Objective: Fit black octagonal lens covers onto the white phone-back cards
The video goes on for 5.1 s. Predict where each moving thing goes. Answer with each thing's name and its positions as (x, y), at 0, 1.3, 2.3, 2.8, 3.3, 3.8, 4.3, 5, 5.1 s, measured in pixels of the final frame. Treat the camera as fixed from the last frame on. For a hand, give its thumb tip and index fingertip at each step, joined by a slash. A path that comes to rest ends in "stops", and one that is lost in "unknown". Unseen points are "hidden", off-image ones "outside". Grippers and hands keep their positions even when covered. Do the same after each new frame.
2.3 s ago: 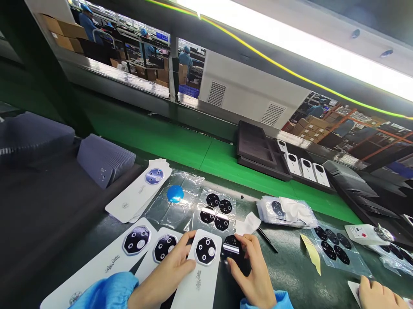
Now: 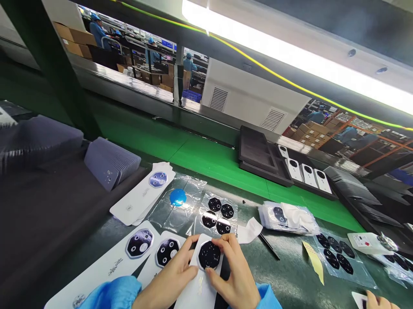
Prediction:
white phone-back card: (201, 277) (199, 279) (196, 280) (195, 283) (194, 282) (194, 279) (195, 280) (192, 281) (192, 282)
left hand: (202, 270)/(204, 234) (201, 270)/(202, 233) (201, 252)/(203, 239) (199, 253)/(201, 238) (200, 252)/(201, 236) (200, 248)/(200, 232) (211, 255)/(203, 237) (207, 266)/(203, 239) (207, 267)/(201, 237)
right hand: (215, 269)/(208, 245) (212, 271)/(208, 246) (203, 276)/(207, 247) (197, 270)/(210, 251) (194, 276)/(208, 248) (223, 247)/(219, 235) (221, 250)/(214, 242) (219, 250)/(211, 248) (215, 255)/(212, 255)

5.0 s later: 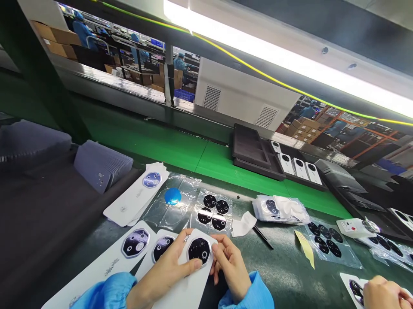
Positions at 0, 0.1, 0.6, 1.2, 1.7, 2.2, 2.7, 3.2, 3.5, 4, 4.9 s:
white phone-back card: (188, 273) (188, 274) (193, 277) (192, 280) (197, 267) stops
black octagonal lens cover: (199, 251) (199, 252) (200, 259) (196, 266) (204, 247) stops
left hand: (202, 257)/(198, 233) (202, 258)/(197, 232) (200, 240)/(199, 246) (201, 241)/(195, 255) (202, 244)/(204, 234) (200, 244)/(200, 239) (206, 251)/(205, 239) (202, 242)/(201, 237) (203, 241)/(199, 226) (200, 240)/(197, 222) (200, 240)/(195, 221)
right hand: (213, 242)/(207, 241) (208, 247)/(207, 248) (211, 244)/(212, 252) (205, 248)/(208, 257) (211, 252)/(203, 235) (207, 252)/(199, 232) (208, 259)/(200, 235) (207, 254)/(198, 234) (206, 255)/(197, 234) (209, 254)/(198, 236) (208, 252)/(199, 234)

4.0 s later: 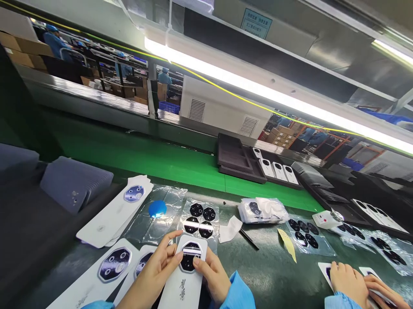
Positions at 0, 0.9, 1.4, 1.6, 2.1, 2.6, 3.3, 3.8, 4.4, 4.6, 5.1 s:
white phone-back card: (183, 279) (184, 278) (184, 278) (181, 281) (180, 287) (177, 291) (175, 280) (171, 281) (169, 285) (169, 287) (176, 284)
black octagonal lens cover: (190, 257) (190, 255) (190, 256) (187, 260) (186, 270) (182, 275) (180, 263) (177, 265) (177, 266) (177, 266) (180, 262)
left hand: (185, 246)/(183, 231) (184, 246)/(181, 230) (186, 245)/(185, 239) (185, 245)/(181, 255) (185, 251)/(180, 262) (188, 251)/(180, 263) (182, 240)/(178, 255) (182, 242)/(182, 248) (185, 244)/(183, 246) stops
right hand: (195, 259)/(183, 244) (193, 257)/(184, 243) (192, 259)/(184, 244) (189, 264)/(181, 246) (196, 251)/(199, 265) (190, 256)/(196, 269) (201, 253)/(195, 268) (193, 260)/(191, 271) (192, 257)/(190, 272) (194, 253)/(192, 267) (195, 250)/(195, 265)

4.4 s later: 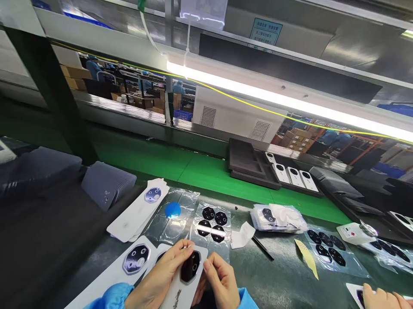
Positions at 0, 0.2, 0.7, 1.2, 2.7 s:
white phone-back card: (184, 284) (183, 287) (190, 285) (192, 285) (195, 275)
black octagonal lens cover: (190, 266) (190, 267) (193, 263) (193, 261) (199, 253)
left hand: (199, 245)/(196, 248) (196, 246)/(192, 247) (197, 250)/(194, 247) (197, 247)/(196, 246) (201, 259)/(200, 245)
right hand: (205, 259)/(203, 274) (207, 256)/(205, 270) (207, 253)/(208, 269) (204, 256)/(207, 269) (203, 257)/(200, 256)

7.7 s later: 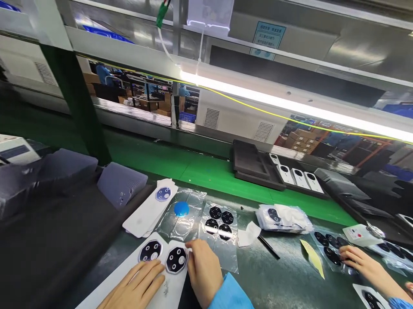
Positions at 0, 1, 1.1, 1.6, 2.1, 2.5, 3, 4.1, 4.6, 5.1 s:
white phone-back card: (170, 279) (186, 285) (198, 283) (203, 257) (202, 256) (202, 257) (201, 256) (209, 251) stops
left hand: outside/(167, 276) (188, 281)/(188, 245) (206, 273)/(202, 247) (208, 246)/(202, 236) (208, 243)/(199, 231) (207, 244)/(199, 231) (208, 242)/(200, 230) (216, 241)/(205, 228) (216, 240)/(205, 227) (209, 244)/(202, 219)
right hand: (193, 255)/(183, 249) (201, 243)/(203, 256) (215, 230)/(212, 241) (379, 251)/(345, 246) (376, 241)/(342, 243) (218, 240)/(218, 224) (226, 241)/(221, 222) (229, 239)/(234, 225) (229, 238)/(233, 225) (231, 238)/(228, 233)

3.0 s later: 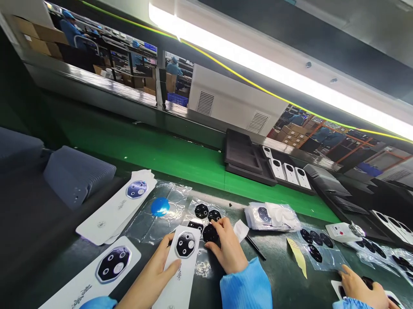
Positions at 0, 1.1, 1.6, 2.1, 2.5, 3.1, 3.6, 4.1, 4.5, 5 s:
white phone-back card: (178, 269) (189, 260) (188, 260) (188, 262) (187, 260) (188, 259) (185, 260) (187, 261) (189, 262) (190, 258)
black octagonal lens cover: (211, 236) (215, 239) (215, 239) (215, 239) (220, 235) (206, 242) (200, 242) (201, 246) (205, 247) (214, 241)
left hand: (187, 251)/(181, 231) (198, 249)/(188, 229) (197, 248)/(188, 228) (190, 251)/(185, 219) (187, 250)/(185, 218) (200, 242)/(195, 255) (197, 240)/(187, 255) (200, 243)/(186, 259) (199, 245)/(190, 257) (193, 239)/(187, 221)
right hand: (210, 243)/(206, 222) (214, 244)/(220, 229) (214, 244)/(219, 229) (216, 246)/(213, 238) (224, 242)/(218, 238) (208, 256)/(211, 238) (200, 279)/(196, 253) (198, 264)/(207, 229) (203, 259)/(208, 233) (213, 248)/(217, 229)

